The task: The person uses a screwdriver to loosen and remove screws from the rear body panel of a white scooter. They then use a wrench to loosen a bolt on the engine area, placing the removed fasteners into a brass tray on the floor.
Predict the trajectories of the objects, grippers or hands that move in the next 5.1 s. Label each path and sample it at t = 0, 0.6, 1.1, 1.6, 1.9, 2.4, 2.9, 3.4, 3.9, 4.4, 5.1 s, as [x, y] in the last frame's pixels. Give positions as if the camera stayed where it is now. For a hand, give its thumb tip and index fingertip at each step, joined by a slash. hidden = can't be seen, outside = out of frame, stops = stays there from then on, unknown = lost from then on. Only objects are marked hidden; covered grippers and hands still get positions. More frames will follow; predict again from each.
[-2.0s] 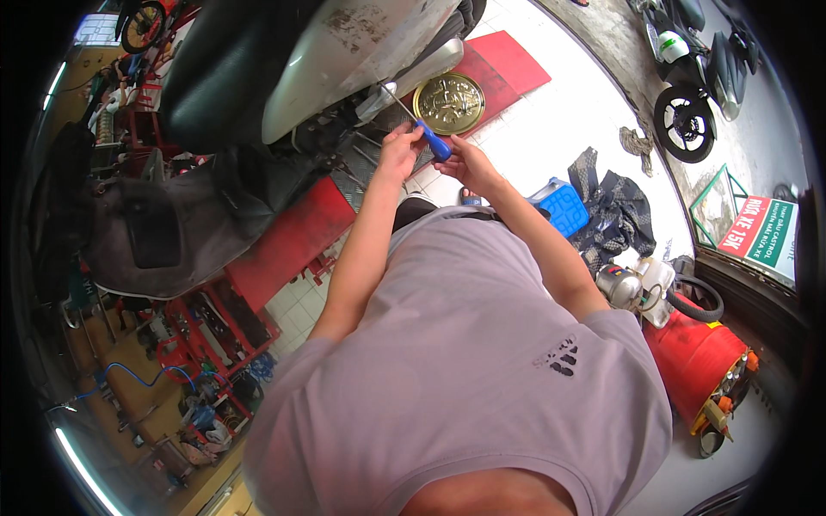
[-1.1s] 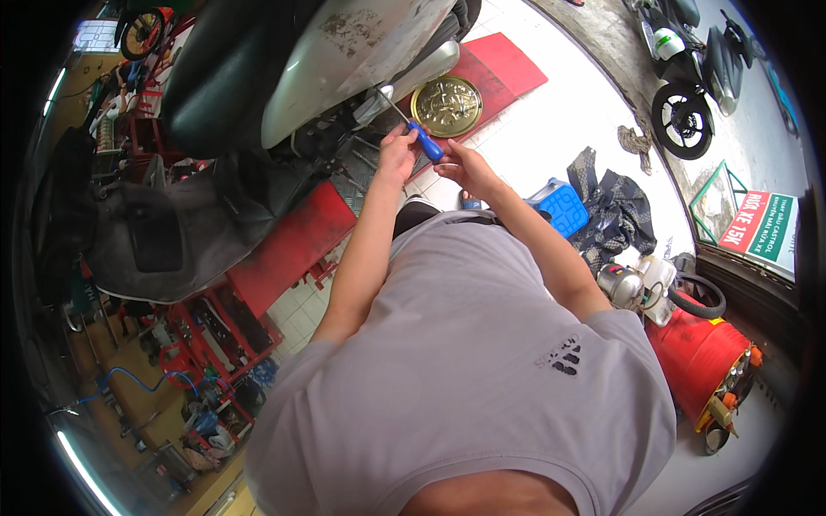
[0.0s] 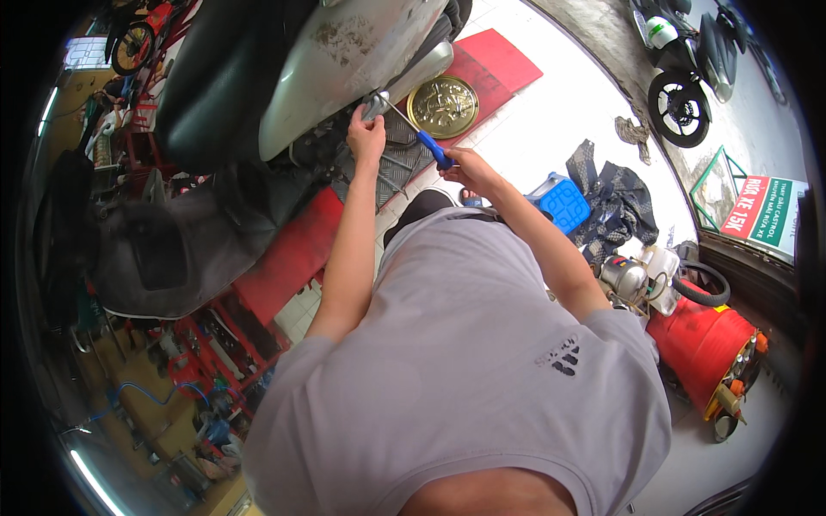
blue-handled screwdriver: [416, 129] [429, 129] [434, 132] [429, 134] [432, 139] [425, 138] [433, 138] [429, 136] [436, 137] stops
left hand: [380, 117]/[369, 110] [379, 111]/[374, 108] [389, 111]/[380, 126] [385, 109]/[382, 122] [381, 108]/[378, 117] [382, 110]/[380, 124] [382, 109]/[381, 125] [381, 110]/[381, 124] [380, 108]/[380, 129] [376, 111]/[370, 113] [380, 106]/[374, 103]
right hand: [444, 149]/[439, 158] [461, 150]/[453, 149] [455, 150]/[456, 150] [440, 147]/[445, 154] [441, 150]/[443, 158] [432, 149]/[431, 155] [444, 155]/[444, 157] [441, 152]/[441, 162] [449, 152]/[450, 161] stops

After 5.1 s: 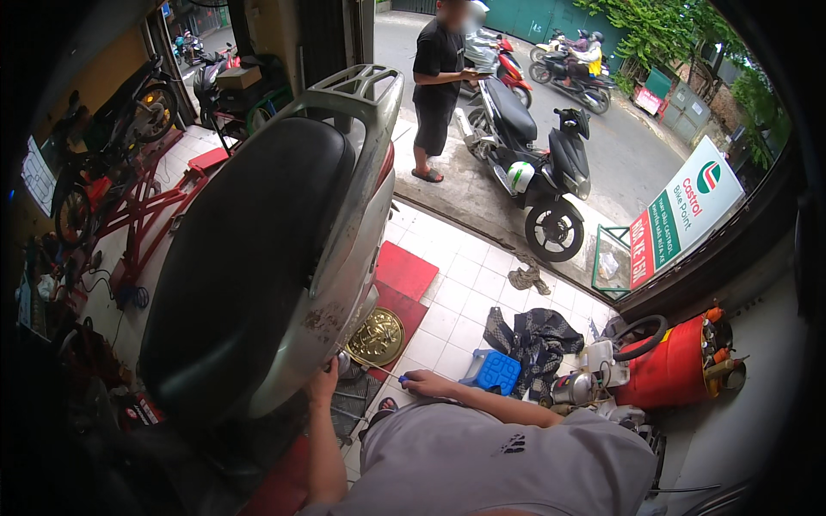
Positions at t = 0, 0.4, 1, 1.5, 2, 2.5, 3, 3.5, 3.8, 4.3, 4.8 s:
blue-handled screwdriver: [390, 373] [385, 377] [386, 377] [386, 378] [380, 376] [374, 377] [376, 375] [382, 373] [383, 369] [388, 365] [379, 375]
right hand: [403, 383]/[403, 384] [398, 387]/[401, 387] [401, 388]/[409, 392] [400, 391]/[406, 393] [390, 388]/[393, 384] [383, 386]/[384, 386] [385, 384]/[384, 377] [394, 385]/[394, 379] [394, 380]/[395, 374] [398, 374]/[399, 373] [393, 378]/[391, 390]

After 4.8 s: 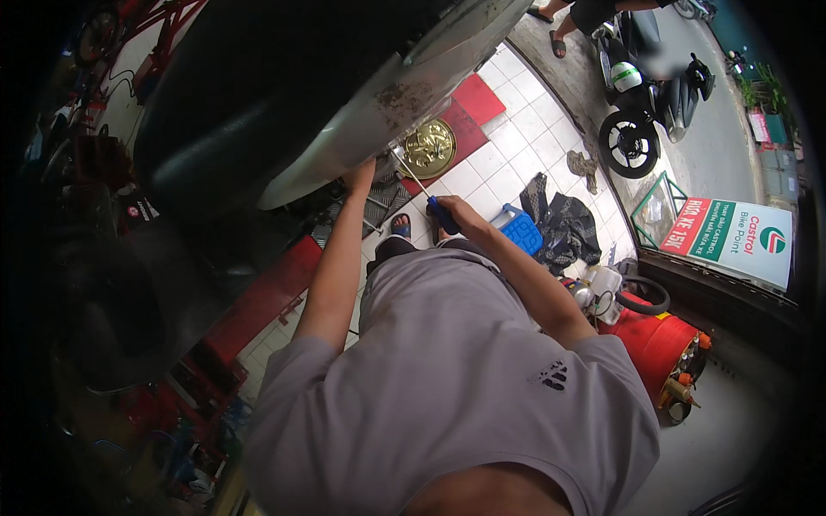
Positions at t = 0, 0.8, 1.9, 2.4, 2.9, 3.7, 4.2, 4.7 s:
right hand: [438, 199]/[429, 212] [437, 200]/[432, 206] [439, 196]/[434, 197] [435, 196]/[429, 200] [429, 198]/[427, 201] [434, 189]/[428, 199] [444, 200]/[440, 206] [455, 210]/[451, 215]

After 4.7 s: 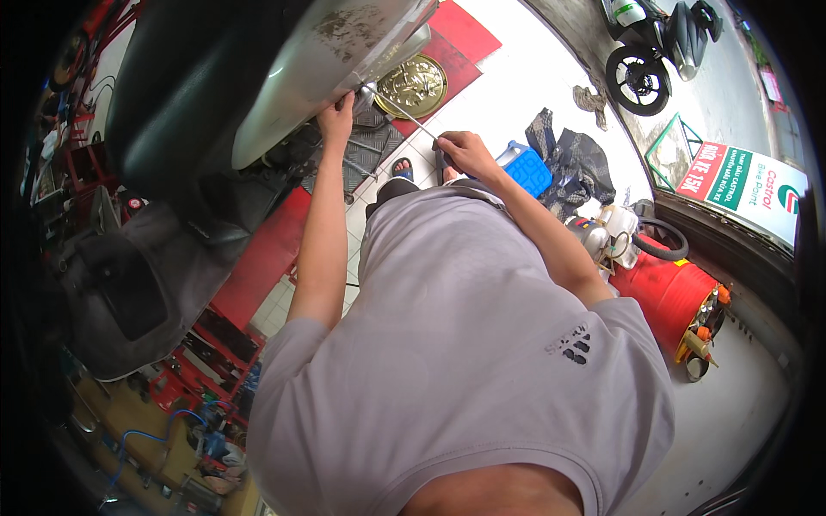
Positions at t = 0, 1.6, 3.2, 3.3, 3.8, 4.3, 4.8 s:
blue-handled screwdriver: [417, 124] [431, 112] [469, 143] [459, 155] [472, 173] [487, 191] [490, 196]
left hand: [352, 92]/[350, 91] [336, 201]/[330, 190] [338, 88]/[328, 81] [339, 90]/[326, 81] [326, 88]/[309, 86] [321, 85]/[305, 77] [362, 103]/[349, 88]
right hand: [441, 141]/[438, 149] [435, 118]/[439, 123] [478, 164]/[475, 169] [469, 177]/[467, 184] [480, 196]/[476, 198] [502, 212]/[498, 211] [502, 220]/[499, 213]

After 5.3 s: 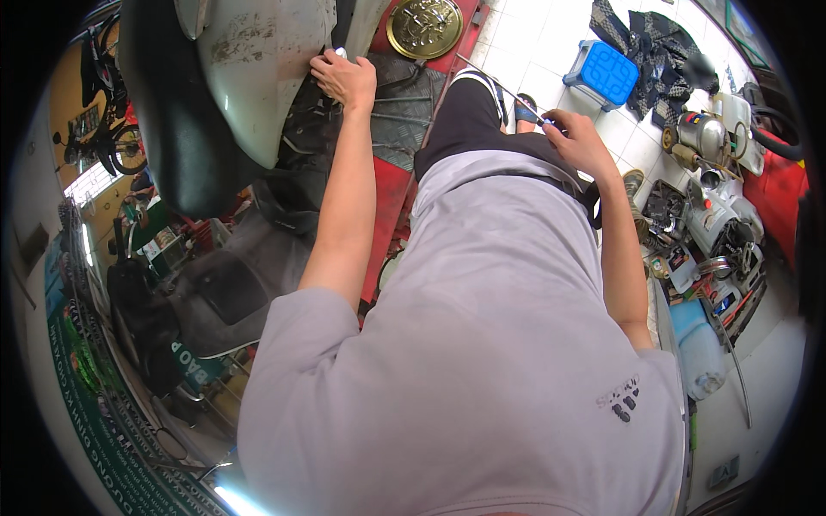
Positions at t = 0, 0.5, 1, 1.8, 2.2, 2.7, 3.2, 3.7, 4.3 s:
blue-handled screwdriver: [521, 102] [497, 85] [404, 91] [387, 92] [384, 98] stops
silver folding passenger footpeg: [342, 64] [351, 100] [353, 107] stops
left hand: [357, 58]/[332, 55] [376, 105]/[376, 96] [332, 91]/[311, 87] [334, 70]/[328, 71] [338, 76]/[337, 78] [326, 77]/[322, 84] [327, 82]/[320, 87] stops
right hand: [546, 127]/[544, 119] [526, 108]/[523, 105] [427, 98]/[423, 88] [399, 107]/[401, 95] [397, 112]/[400, 103] [396, 108]/[397, 97] [396, 116]/[400, 106] stops

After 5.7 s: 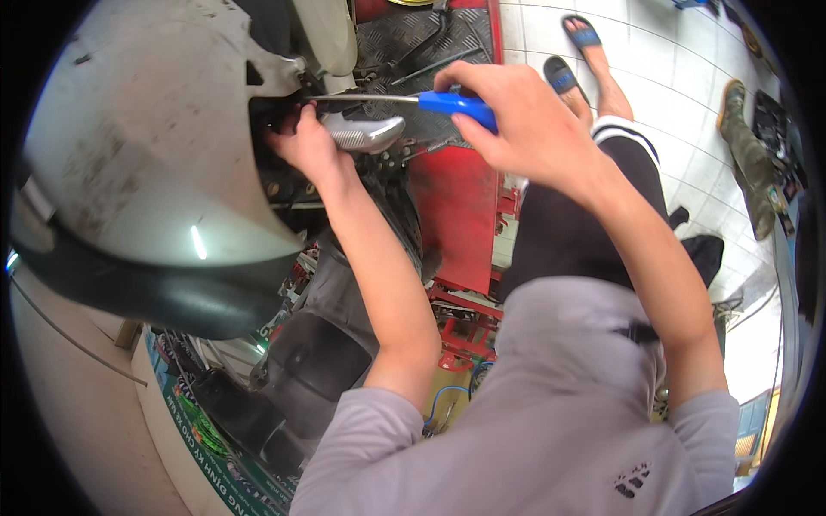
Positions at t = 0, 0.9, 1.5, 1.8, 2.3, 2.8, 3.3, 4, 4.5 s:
blue-handled screwdriver: [407, 99] [384, 101] [383, 98] [379, 82] [389, 83] [416, 50] [440, 44] [427, 27] [409, 58]
left hand: [310, 106]/[270, 114] [303, 109]/[260, 119] [304, 107]/[264, 118] [308, 100]/[267, 108] [338, 136]/[316, 144] [447, 57]/[471, 62] [483, 34]/[480, 46] [452, 11]/[465, 8] [413, 32]/[437, 43]
right hand: [465, 114]/[454, 86] [438, 124]/[417, 98] [440, 119]/[414, 92] [420, 82]/[412, 64] [448, 91]/[416, 71] [471, 27]/[473, 41] [505, 32]/[509, 56] [487, 19]/[501, 30] [461, 51]/[468, 45]

